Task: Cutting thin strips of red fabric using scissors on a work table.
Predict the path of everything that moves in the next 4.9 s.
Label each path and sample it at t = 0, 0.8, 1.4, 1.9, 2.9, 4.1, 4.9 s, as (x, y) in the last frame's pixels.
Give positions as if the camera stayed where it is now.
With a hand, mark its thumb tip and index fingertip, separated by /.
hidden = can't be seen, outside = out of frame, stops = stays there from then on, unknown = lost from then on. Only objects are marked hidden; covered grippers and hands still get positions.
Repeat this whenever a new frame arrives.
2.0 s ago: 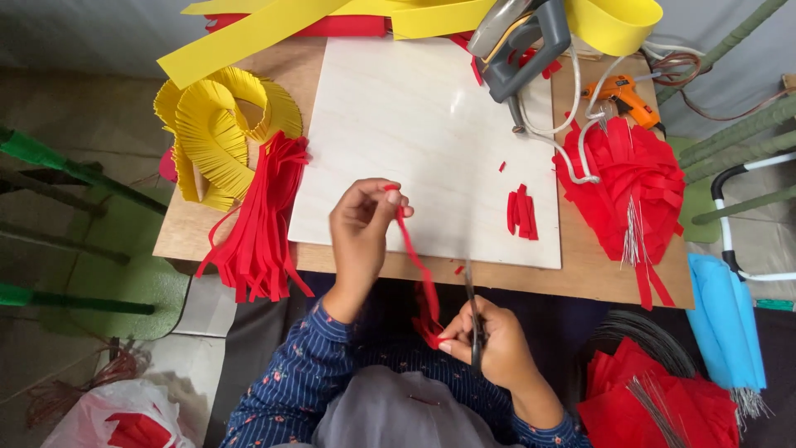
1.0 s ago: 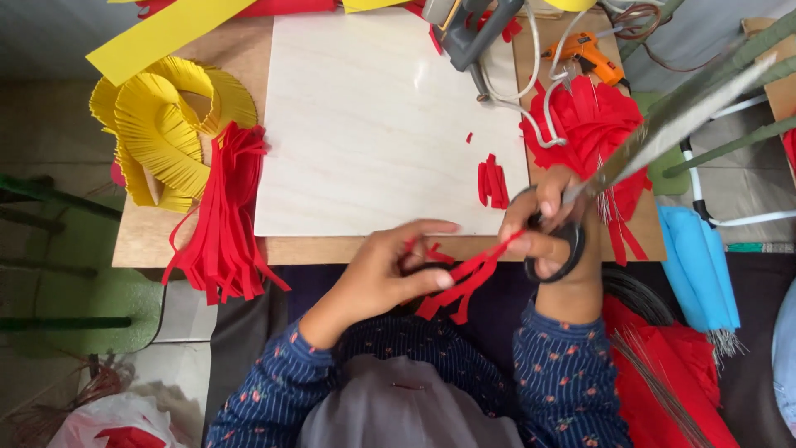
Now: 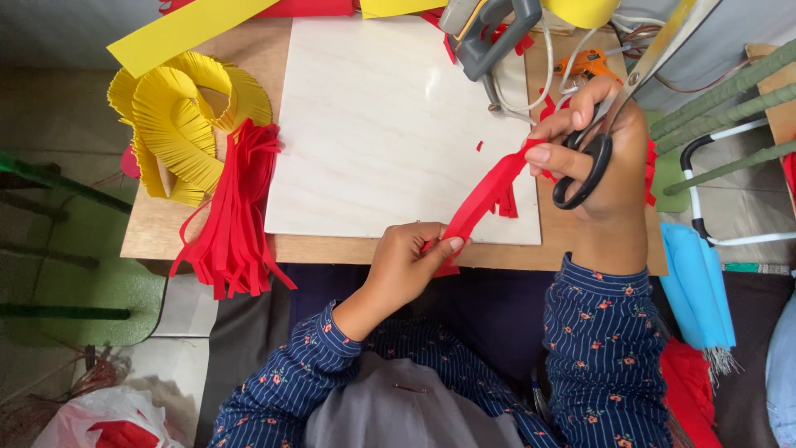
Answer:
black-handled scissors: (617, 103) (631, 163) (542, 205) (531, 230) (518, 231) (515, 239) (511, 256)
bunch of long red fabric strips: (483, 202) (485, 231) (427, 269) (435, 263) (418, 269) (426, 256) (433, 241)
left hand: (459, 240)/(461, 253) (371, 199)/(395, 202) (446, 236)/(442, 224) (443, 230)/(446, 223) (436, 233)/(440, 235) (433, 237)/(438, 234) (436, 242)/(438, 236)
right hand: (529, 148)/(576, 125) (527, 207)/(578, 185) (446, 242)/(497, 230) (444, 229)/(493, 230) (430, 239)/(478, 236) (438, 235)/(480, 237) (439, 241)/(483, 245)

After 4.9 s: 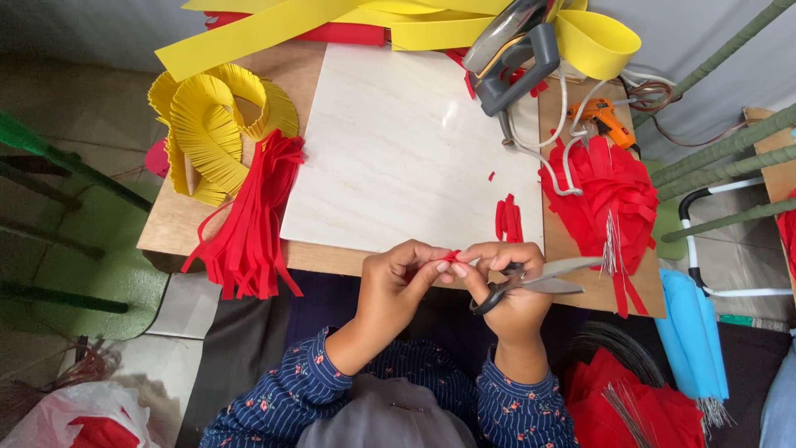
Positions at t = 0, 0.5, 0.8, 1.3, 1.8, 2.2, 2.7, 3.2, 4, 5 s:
black-handled scissors: (522, 281) (525, 275) (522, 272) (510, 283) (508, 258) (503, 252) (483, 257) (443, 303) stops
bunch of long red fabric strips: (448, 260) (442, 263) (443, 263) (448, 258) (444, 265) (444, 268) (437, 284) (417, 258) (438, 269) (434, 269)
left hand: (450, 262)/(452, 256) (448, 266)/(451, 257) (445, 265)/(452, 257) (444, 260)/(458, 262) (439, 265)/(444, 280) (443, 269)/(445, 278) (435, 284)/(442, 305) (412, 258)/(423, 280) (438, 269)/(444, 292) (435, 265)/(435, 289)
right hand: (454, 261)/(496, 268) (454, 258)/(496, 265) (453, 258)/(498, 266) (446, 257)/(487, 270) (444, 264)/(481, 263) (446, 270)/(480, 266) (435, 280)/(462, 275) (416, 336)/(428, 320) (420, 332)/(434, 329) (428, 330)/(437, 333)

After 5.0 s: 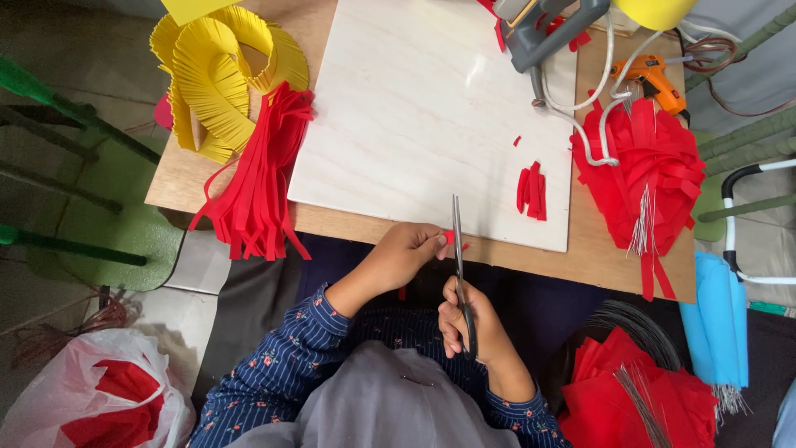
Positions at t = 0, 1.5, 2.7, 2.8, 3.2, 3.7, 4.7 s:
black-handled scissors: (460, 276) (463, 283) (460, 299) (460, 299) (453, 302) (505, 285) (761, 423)
bunch of long red fabric strips: (448, 239) (449, 247) (440, 261) (438, 261) (428, 260) (448, 292) (653, 368)
left hand: (450, 236)/(448, 260) (447, 243)/(439, 269) (435, 257)/(426, 276) (433, 258)/(424, 277) (422, 255)/(413, 274) (439, 293)/(430, 307) (430, 284)/(434, 244)
right hand: (439, 301)/(448, 304) (445, 315)/(456, 315) (441, 331)/(461, 331) (440, 332)/(459, 331) (438, 335)/(458, 334) (449, 296)/(481, 298) (733, 374)/(713, 352)

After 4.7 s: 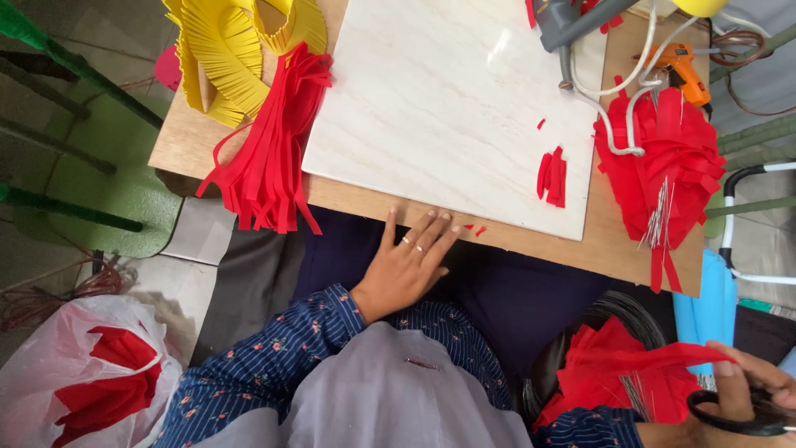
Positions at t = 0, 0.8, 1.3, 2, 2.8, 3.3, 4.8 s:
black-handled scissors: (754, 413) (730, 402) (704, 362) (687, 337) (517, 182) outside (592, 152)
bunch of long red fabric strips: (653, 357) (602, 352) (577, 329) (537, 322) (487, 283) (402, 150) (403, 112)
left hand: (448, 264)/(458, 224) (417, 239)/(425, 227) (449, 273)/(466, 257) (520, 136)/(545, 113) (500, 259)/(517, 231) (403, 229)/(412, 247) (485, 254)/(491, 266)
right hand: (732, 366)/(713, 345) (692, 334)/(713, 377) (640, 311)/(684, 343) (597, 305)/(629, 326) (502, 221)/(534, 212) (421, 48)/(425, 32) (562, 182)/(583, 185)

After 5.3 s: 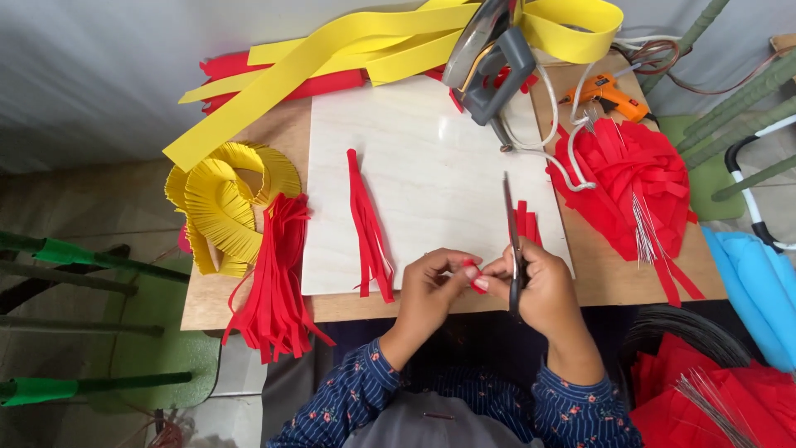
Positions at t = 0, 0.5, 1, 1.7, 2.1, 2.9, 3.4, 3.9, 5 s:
black-handled scissors: (514, 245) (625, 267) (526, 306) (543, 190) (560, 192) (615, 285) (747, 397) (646, 362) (547, 286)
thin red fabric strip: (474, 275) (511, 297) (482, 303) (469, 314) (461, 301) (432, 277) (455, 336) (465, 293) (473, 302)
thin red fabric strip: (532, 228) (532, 228) (532, 228) (535, 239) (537, 235) (486, 288) (560, 365) (505, 399) (475, 305)
left hand: (476, 271)/(474, 259) (479, 341)/(483, 331) (465, 319)/(467, 280) (468, 318)/(479, 321) (465, 310)/(474, 312) (457, 279)/(460, 280) (473, 351)/(470, 359) (463, 298)/(481, 301) (471, 305)/(480, 336)
right hand: (481, 281)/(509, 273) (548, 269)/(598, 270) (478, 315)/(513, 303) (537, 220)/(553, 216) (535, 223)/(551, 219) (525, 280)/(572, 292) (682, 374)/(736, 377) (521, 366)/(576, 368) (481, 300)/(517, 298)

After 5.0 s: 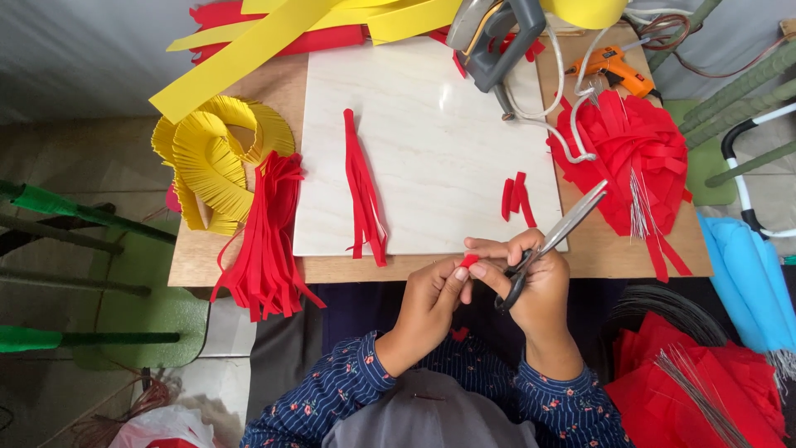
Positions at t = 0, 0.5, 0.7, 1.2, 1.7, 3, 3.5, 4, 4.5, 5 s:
black-handled scissors: (542, 249) (532, 253) (534, 253) (561, 206) (568, 216) (614, 249) (739, 376) (525, 283) (530, 253) (533, 247)
thin red fabric strip: (468, 263) (468, 275) (466, 282) (458, 276) (447, 272) (411, 273) (434, 294) (460, 260) (465, 266) (465, 266)
thin red fabric strip: (470, 263) (470, 276) (468, 282) (459, 276) (447, 272) (412, 280) (432, 295) (461, 269) stops
thin red fabric strip: (521, 198) (521, 198) (521, 198) (521, 198) (520, 205) (490, 258) (626, 361) (470, 276) (470, 265) (469, 265)
left hand: (465, 266)/(473, 297) (482, 287)/(493, 290) (478, 287)/(489, 296) (460, 285)/(471, 301) (455, 278)/(465, 290) (445, 268)/(445, 275) (449, 309)/(455, 302) (468, 263)/(494, 272) (468, 269)/(478, 290) (463, 270)/(471, 299)
right hand: (475, 261)/(511, 260) (475, 265)/(509, 265) (469, 276)/(506, 273) (525, 233)/(552, 237) (522, 230)/(549, 229) (542, 237)/(579, 249) (698, 354)/(714, 340) (466, 266)/(502, 279) (473, 267)/(505, 267) (471, 265)/(507, 262)

